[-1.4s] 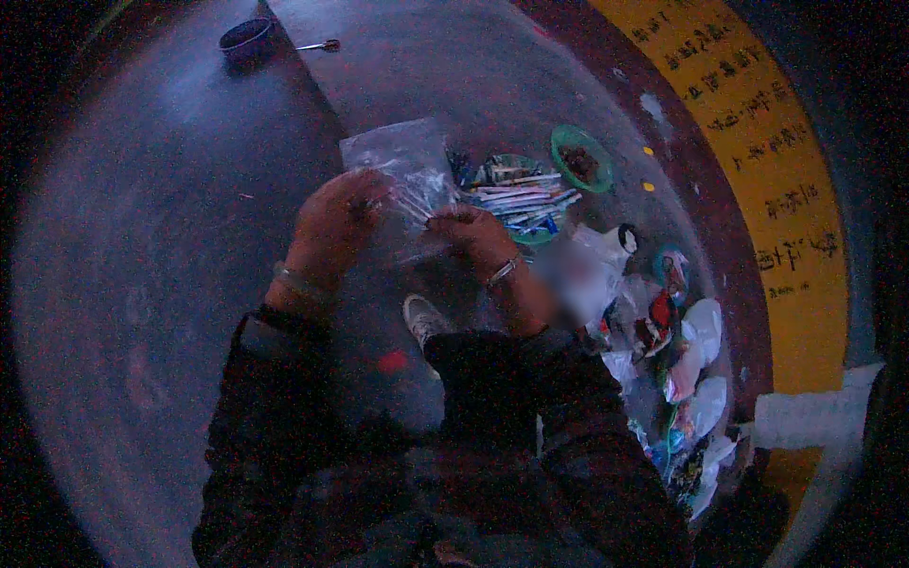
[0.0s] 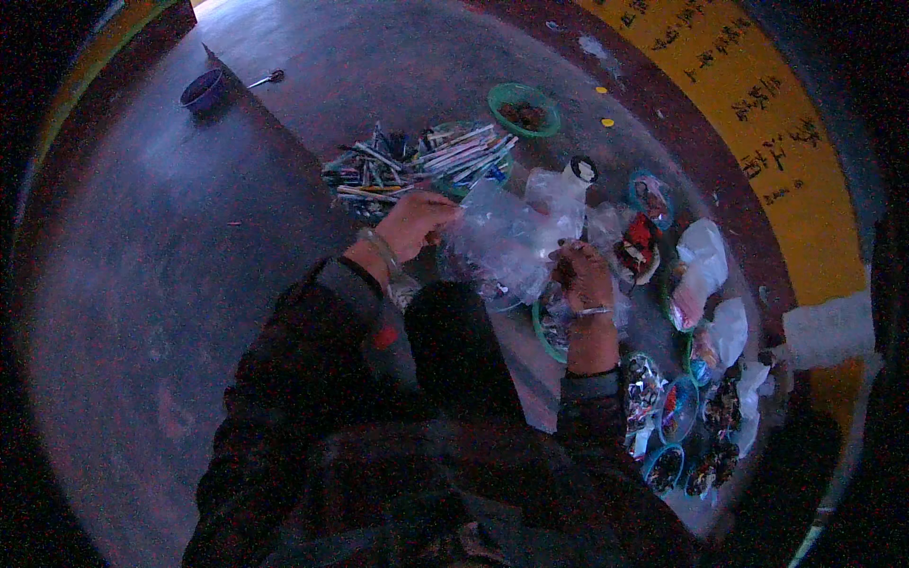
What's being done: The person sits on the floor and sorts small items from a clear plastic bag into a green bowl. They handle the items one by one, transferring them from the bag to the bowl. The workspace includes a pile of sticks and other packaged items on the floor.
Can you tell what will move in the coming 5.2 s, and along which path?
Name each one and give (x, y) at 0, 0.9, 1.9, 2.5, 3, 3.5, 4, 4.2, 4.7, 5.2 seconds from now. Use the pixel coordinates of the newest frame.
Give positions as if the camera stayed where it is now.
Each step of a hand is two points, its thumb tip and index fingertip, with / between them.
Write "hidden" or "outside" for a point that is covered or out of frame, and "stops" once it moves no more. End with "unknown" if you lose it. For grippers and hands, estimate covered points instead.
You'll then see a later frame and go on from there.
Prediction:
clear plastic bag: (500, 237) (496, 261) (489, 259) (489, 259) (489, 259) (489, 259) hidden hidden hidden hidden
clear plastic bag: (560, 227) (560, 227) (541, 233) (515, 222) (508, 217) (508, 216) (492, 209) (510, 229) (498, 255) (499, 262)
left hand: (458, 213)/(458, 218) (459, 254)/(455, 255) (508, 205)/(495, 179) (497, 199)/(501, 206) (478, 180)/(485, 188) (479, 178)/(487, 191) (444, 168)/(455, 178) (464, 181)/(466, 190) (456, 254)/(452, 256) (461, 258)/(457, 261)
right hand: (559, 253)/(563, 247) (546, 251)/(553, 251) (569, 229)/(573, 220) (552, 217)/(554, 205) (562, 210)/(561, 208) (561, 210)/(559, 210) (540, 246)/(542, 240) (565, 238)/(569, 234) (549, 253)/(550, 249) (562, 246)/(565, 242)

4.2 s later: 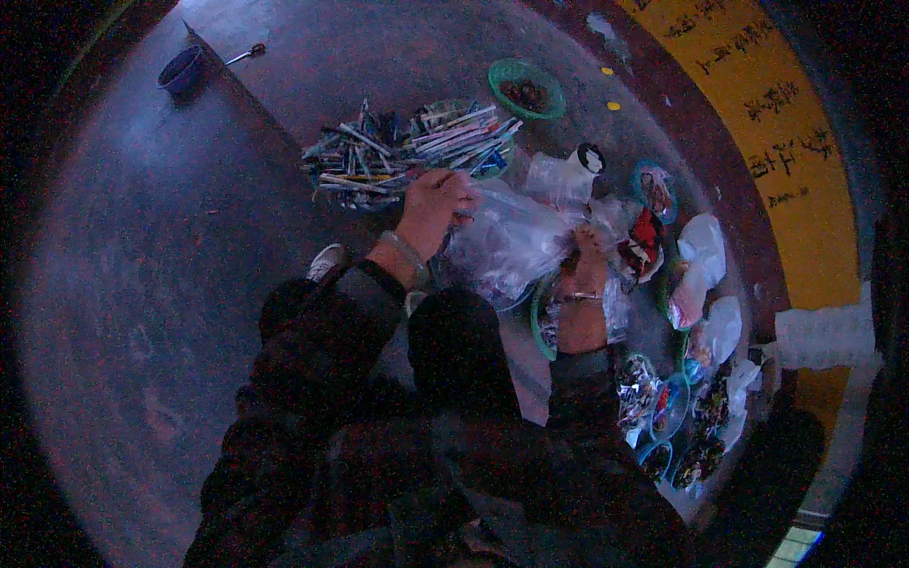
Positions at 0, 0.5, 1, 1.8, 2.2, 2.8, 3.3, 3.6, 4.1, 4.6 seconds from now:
clear plastic bag: (514, 234) (496, 253) (497, 264) stops
clear plastic bag: (558, 177) (558, 177) (558, 177) (565, 175) (542, 189) (510, 193) (508, 196) (510, 203) stops
left hand: (463, 177)/(464, 186) (450, 248)/(445, 250) (456, 256)/(451, 258) (471, 242)/(470, 236) (511, 198)/(507, 176) (492, 193)/(491, 182) (493, 196)/(496, 184) (494, 198)/(494, 191) (473, 163)/(479, 164) (491, 179)/(491, 195)
right hand: (569, 237)/(573, 233) (549, 248)/(550, 244) (562, 239)/(565, 235) (587, 194)/(592, 186) (567, 209)/(568, 204) (552, 206)/(553, 202) (547, 206)/(541, 201) (530, 215)/(535, 208) (566, 205)/(566, 209) (559, 203)/(559, 208)

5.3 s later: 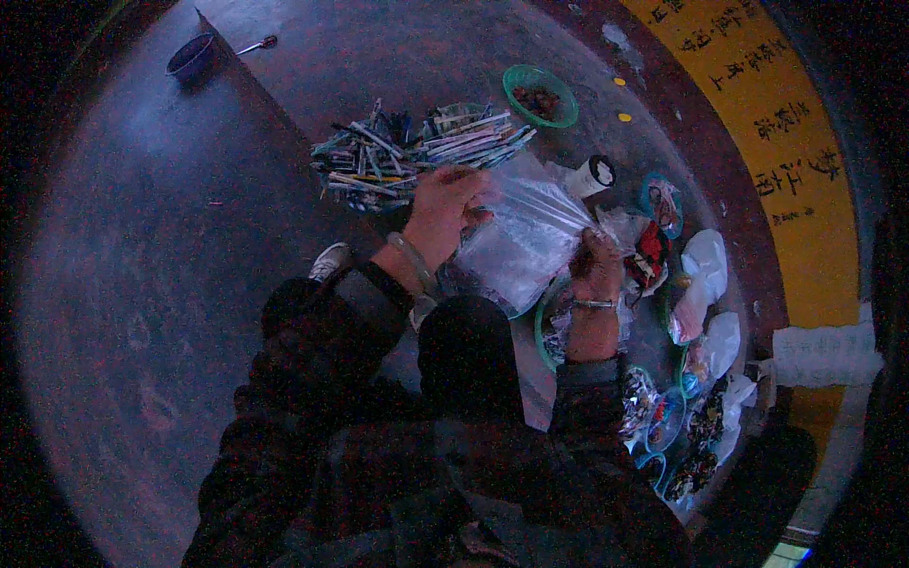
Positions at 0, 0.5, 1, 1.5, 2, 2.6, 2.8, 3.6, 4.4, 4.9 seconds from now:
clear plastic bag: (528, 213) (497, 258) (505, 276) (505, 276) (505, 276) (505, 276) (505, 276) hidden hidden hidden
clear plastic bag: (619, 227) (619, 227) (619, 227) (628, 222) (577, 187) (545, 213) (548, 222) (501, 262) (502, 251) (507, 280)
left hand: (479, 171)/(482, 181) (455, 257)/(445, 252) (480, 256)/(468, 251) (493, 250)/(479, 249) (498, 206)/(505, 205) (491, 199)/(494, 204) (502, 206)/(507, 213) (448, 269)/(445, 265) (491, 241)/(501, 221) (496, 279)/(509, 255)
right hand: (581, 236)/(584, 231) (543, 257)/(545, 256) (590, 234)/(601, 226) (602, 216)/(611, 214) (596, 239)/(595, 237) (596, 244)/(590, 233) (580, 244)/(587, 239) (519, 300)/(530, 300) (505, 287)/(512, 265) (501, 291)/(509, 263)

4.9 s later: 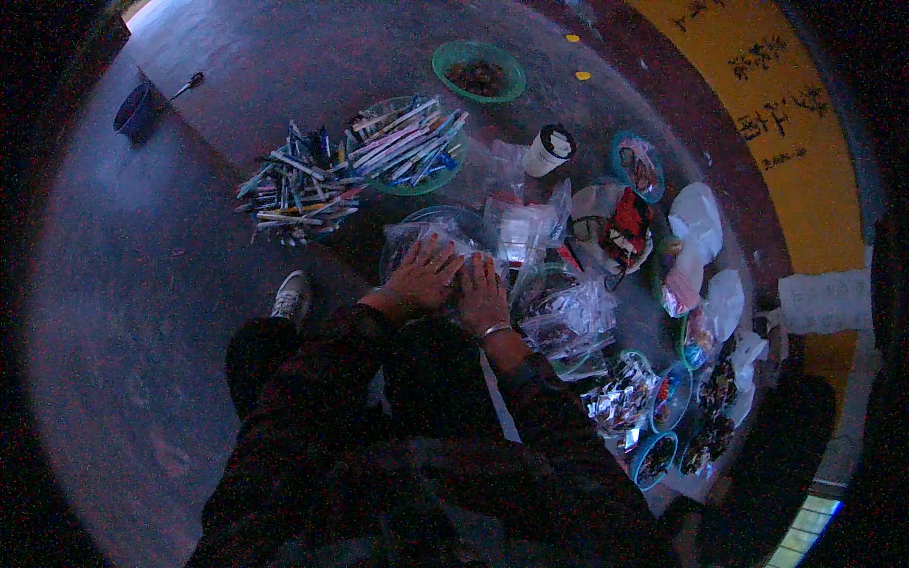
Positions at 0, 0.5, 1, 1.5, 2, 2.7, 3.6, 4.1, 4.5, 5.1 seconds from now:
clear plastic bag: (535, 217) (535, 217) (538, 212) (597, 196) (498, 244) (470, 253) (465, 237) (471, 219) (478, 224) (473, 236)
left hand: (450, 285)/(460, 257) (448, 288)/(456, 252) (462, 274)/(466, 234) (444, 274)/(445, 254) (449, 231)/(450, 205) (444, 240)/(446, 230) (400, 194)/(411, 198) (403, 200)/(410, 190) (408, 203)/(409, 195) (417, 200)/(420, 208)
right hand: (462, 294)/(465, 263) (454, 290)/(463, 258) (557, 215)/(561, 204) (603, 216)/(606, 204) (530, 265)/(527, 260) (505, 228)/(502, 221) (509, 242)/(511, 214) (531, 234)/(540, 225) (545, 241)/(546, 235) (538, 250)/(544, 248)

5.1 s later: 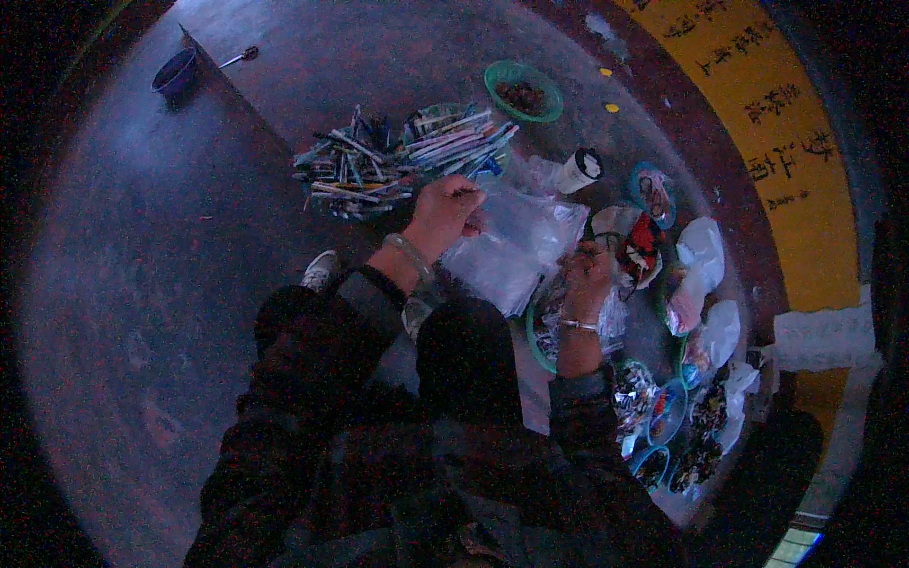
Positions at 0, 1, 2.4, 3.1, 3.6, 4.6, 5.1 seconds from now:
clear plastic bag: (528, 227) (505, 262) (498, 281) stops
clear plastic bag: (559, 234) (559, 234) (500, 216) (529, 217) (542, 236) (518, 236) (529, 240)
left hand: (482, 190)/(481, 198) (485, 293)/(504, 270) (482, 245)/(489, 222) (490, 216)/(489, 212) (489, 227)/(497, 215) (496, 232)/(493, 216) (503, 220)/(501, 222)
right hand: (572, 251)/(578, 250) (547, 284)/(555, 284) (498, 245)/(512, 226) (561, 235)/(565, 235) (584, 234)/(582, 239) (540, 237)/(546, 227) (562, 235)/(566, 230)

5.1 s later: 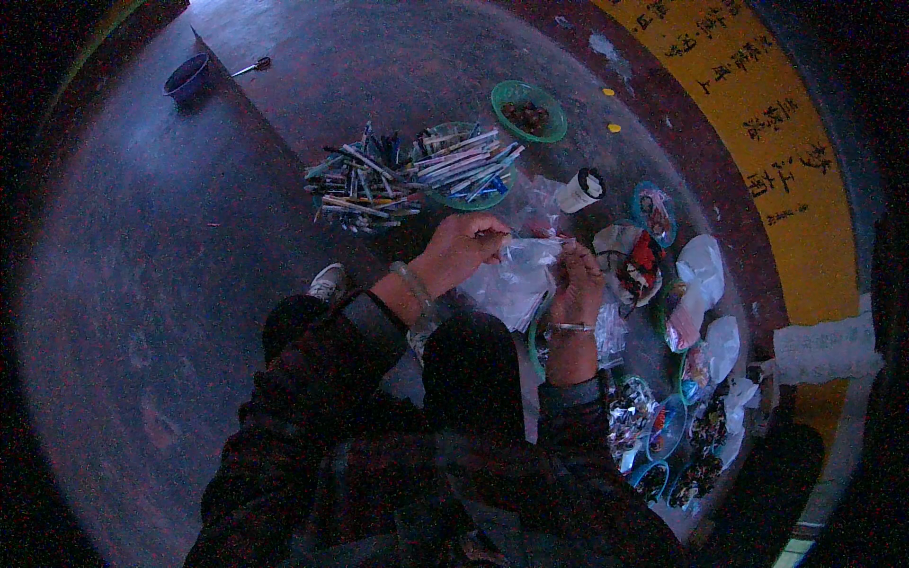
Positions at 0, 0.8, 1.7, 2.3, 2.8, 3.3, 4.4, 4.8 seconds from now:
clear plastic bag: (531, 258) (529, 264) (529, 210) (533, 237) (534, 244) (494, 277) (509, 289) (509, 289)
small clear plastic bag with red strip: (538, 200) (538, 200) (538, 200) (538, 200) (538, 200) (538, 200) (538, 200) (573, 202)
left hand: (506, 239)/(505, 240) (513, 248)/(506, 253) (472, 202)/(477, 200) (480, 204)/(483, 215) (488, 211)/(490, 222) (472, 249)/(470, 240) (496, 288)/(503, 268) (501, 268)/(505, 251)
right hand: (563, 254)/(566, 248) (569, 245)/(568, 243) (563, 255)/(569, 252) (563, 264)/(568, 252) (578, 255)/(576, 257) (537, 278)/(533, 287) (550, 200)/(558, 198) (583, 230)/(584, 222)

